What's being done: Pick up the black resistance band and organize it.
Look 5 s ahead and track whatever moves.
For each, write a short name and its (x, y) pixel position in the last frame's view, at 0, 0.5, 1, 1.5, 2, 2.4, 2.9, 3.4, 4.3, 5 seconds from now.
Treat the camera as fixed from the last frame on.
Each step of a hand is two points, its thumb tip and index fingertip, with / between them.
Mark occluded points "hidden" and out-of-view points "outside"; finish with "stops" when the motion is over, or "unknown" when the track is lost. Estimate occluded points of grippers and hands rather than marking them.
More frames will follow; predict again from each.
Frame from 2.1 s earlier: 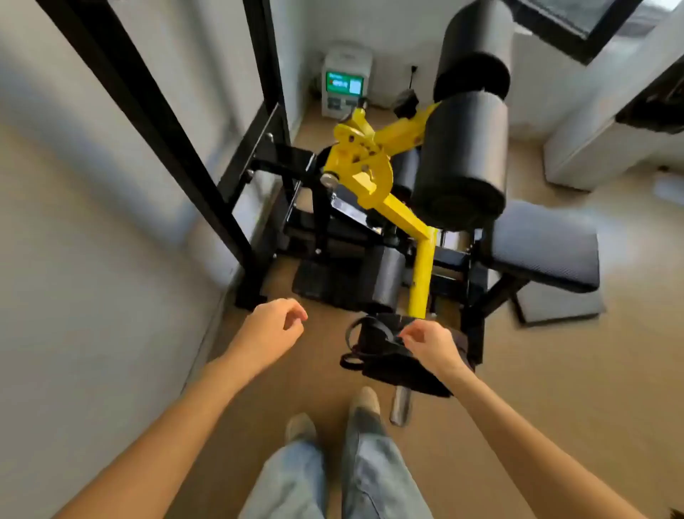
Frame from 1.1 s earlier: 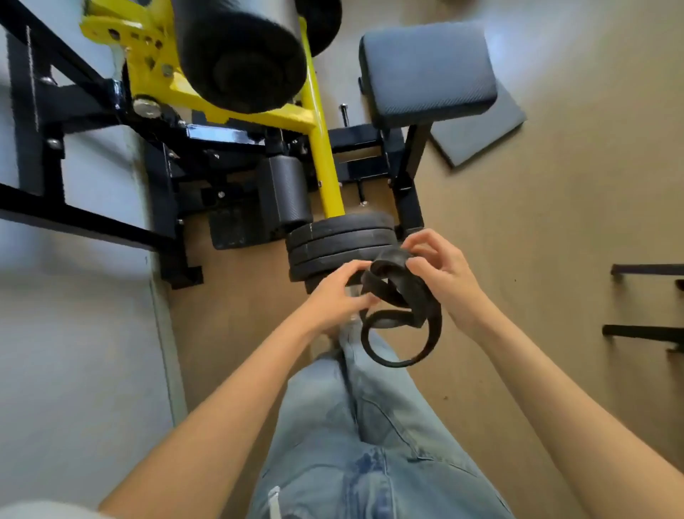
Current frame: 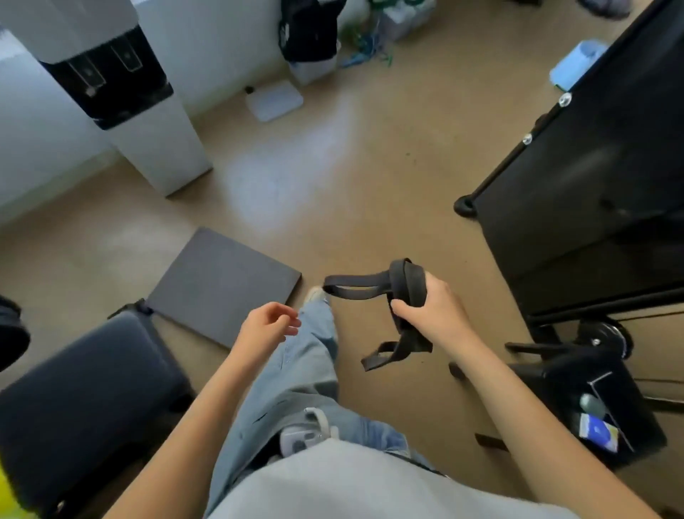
black resistance band: (400, 303) (474, 137) outside outside outside outside (432, 33) outside hidden outside
green resistance band: (383, 4) (383, 4) (383, 4) (383, 4) (383, 4) (383, 4) (387, 8) outside outside (483, 14)
left hand: (283, 319)/(297, 319) (392, 50)/(403, 50) outside outside outside outside outside outside outside outside
right hand: (390, 298)/(399, 284) (470, 86)/(482, 85) outside outside outside outside outside outside outside outside

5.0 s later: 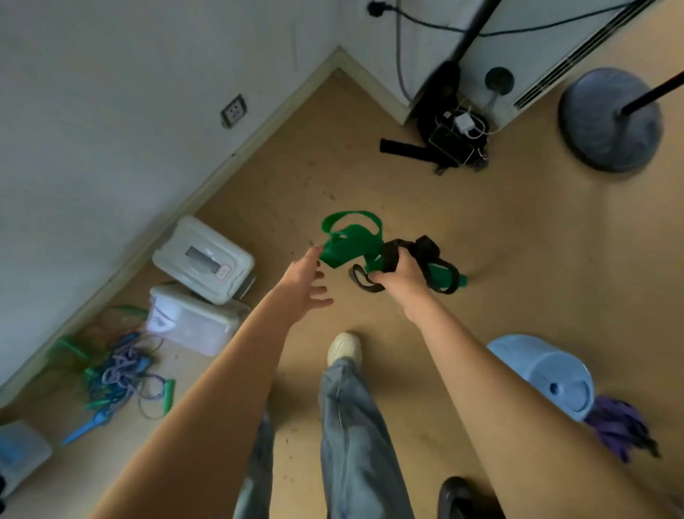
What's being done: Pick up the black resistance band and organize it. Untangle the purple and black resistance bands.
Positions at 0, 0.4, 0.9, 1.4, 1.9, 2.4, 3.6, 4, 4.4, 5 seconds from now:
black resistance band: (411, 260) (346, 314) stops
green resistance band: (358, 244) (382, 265) stops
white plastic storage box with handle: (195, 320) (195, 320) (173, 312) (143, 306) stops
tangled purple and black resistance bands: (620, 426) (620, 426) (620, 426) (620, 426) (620, 426) (620, 426) (620, 426) (671, 427) outside (616, 289)
left hand: (325, 249)/(329, 263) (214, 323)/(213, 318) (168, 332)/(155, 339) (178, 348)/(185, 348) (410, 476)/(416, 479) (627, 440)/(626, 433) (643, 410)/(645, 400) outside outside outside
right hand: (369, 270)/(385, 249) (240, 327)/(240, 322) (174, 356)/(180, 350) (216, 359)/(216, 351) outside outside (666, 443)/(661, 441) outside outside outside

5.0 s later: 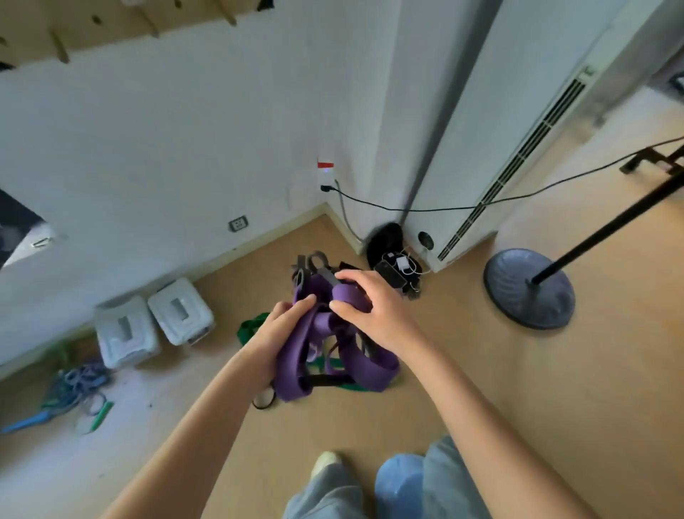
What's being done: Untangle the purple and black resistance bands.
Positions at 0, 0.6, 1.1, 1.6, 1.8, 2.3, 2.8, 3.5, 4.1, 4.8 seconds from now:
tangled purple and black resistance bands: (331, 332) (333, 265) (293, 291) (318, 336) (312, 351) (312, 346) (303, 345) (308, 376) (300, 355) (303, 366)
left hand: (317, 296)/(312, 308) (334, 243)/(327, 228) (265, 269)/(258, 269) (297, 316)/(290, 308) (305, 341)/(301, 324) (299, 343)/(301, 340) (288, 344)/(298, 347) (298, 359)/(302, 363) (283, 365)/(285, 365) (289, 359)/(289, 357)
right hand: (331, 303)/(332, 276) (360, 224)/(344, 238) (305, 255)/(309, 250) (321, 311)/(318, 295) (316, 346)/(313, 334) (305, 319)/(304, 320) (301, 345)/(303, 341) (320, 367)/(310, 353) (318, 332)/(318, 328) (313, 373)/(308, 363)

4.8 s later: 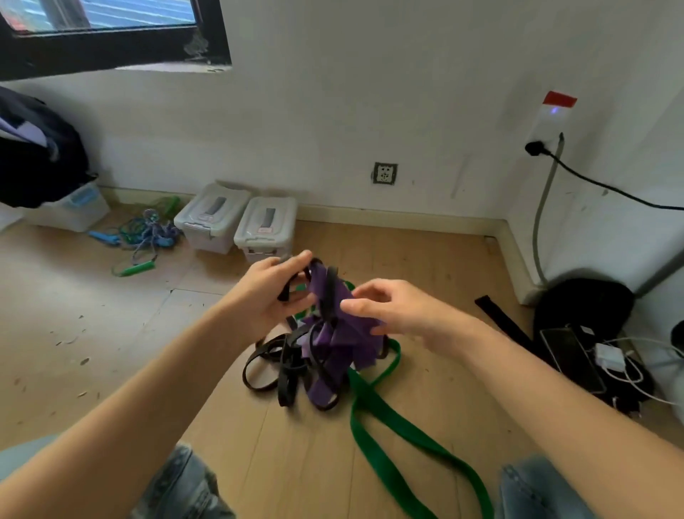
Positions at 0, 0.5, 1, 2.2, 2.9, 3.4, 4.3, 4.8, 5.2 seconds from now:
tangled purple and black resistance bands: (333, 330) (363, 337) (315, 307) (359, 356) (337, 338) (360, 347) (334, 358) (322, 364) (381, 366)
left hand: (316, 256)/(320, 265) (341, 331)/(342, 303) (298, 241)/(302, 235) (342, 372)/(352, 341) (320, 256)/(341, 264) (341, 285)/(350, 288) (329, 314)/(362, 287) (344, 293)/(338, 263) (330, 340)/(335, 339)
right hand: (337, 309)/(343, 299) (383, 242)/(384, 237) (346, 277)/(330, 309) (357, 289)/(348, 303) (309, 349)/(344, 251) (348, 317)/(352, 311) (360, 321)/(353, 274) (365, 259)/(346, 269) (421, 232)/(411, 238)

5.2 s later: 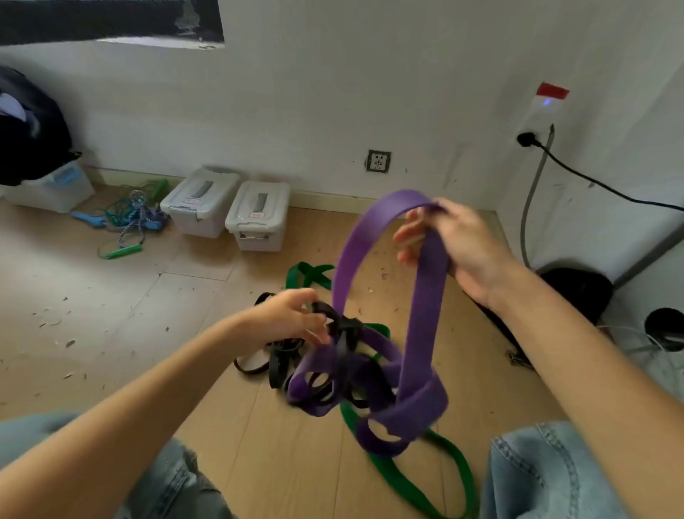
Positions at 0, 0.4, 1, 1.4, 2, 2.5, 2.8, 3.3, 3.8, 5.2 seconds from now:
tangled purple and black resistance bands: (374, 342) (326, 340) (365, 331) (313, 319) (366, 284) (313, 293) (317, 308) (352, 301) (294, 320) (299, 317)
left hand: (324, 318)/(329, 317) (360, 264)/(362, 272) (312, 247)/(300, 243) (317, 211)/(330, 217) (351, 264)/(357, 260) (303, 213)/(309, 223) (307, 217)/(317, 227) (328, 290)/(323, 265) (314, 209)/(315, 233) (305, 171)/(324, 177)
right hand: (416, 212)/(406, 217) (327, 335)/(331, 298) (392, 257)/(405, 291) (328, 320)/(322, 305) (393, 217)/(376, 242) (377, 234)/(411, 276) (323, 294)/(327, 239) (401, 216)/(400, 227) (279, 362)/(288, 350) (306, 344)/(294, 318)

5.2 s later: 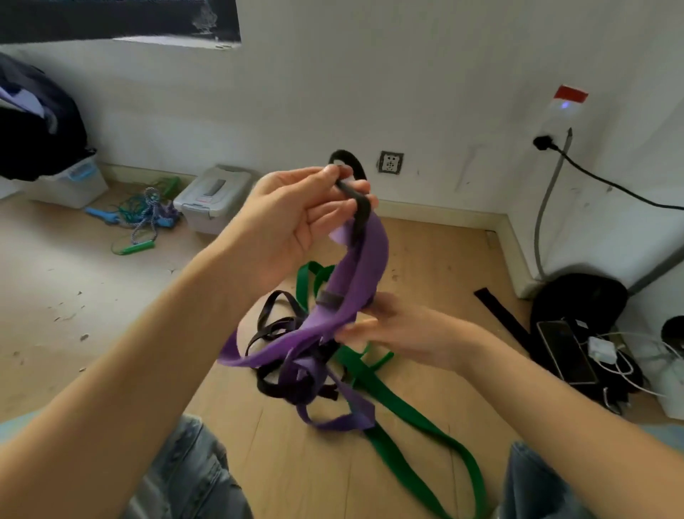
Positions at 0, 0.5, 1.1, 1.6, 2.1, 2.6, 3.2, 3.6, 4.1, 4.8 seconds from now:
tangled purple and black resistance bands: (326, 316) (400, 338) (421, 302) (327, 320) (351, 308) (342, 327) (381, 326) (373, 330) (340, 339) (362, 321)
left hand: (337, 169)/(356, 176) (385, 299)/(373, 283) (360, 301)/(361, 298) (340, 222)/(350, 228) (331, 235)/(335, 228) (347, 261)/(343, 254) (338, 324)/(322, 335) (354, 299)/(349, 292) (369, 278)/(365, 288) (352, 253)/(358, 254)
right hand: (331, 343)/(317, 316) (385, 242)/(383, 259) (454, 190)/(442, 198) (378, 289)/(383, 255) (364, 245)/(376, 235) (390, 261)/(394, 238) (427, 219)/(414, 232) (416, 205)/(413, 221) (373, 315)/(378, 234) (395, 295)/(411, 292)

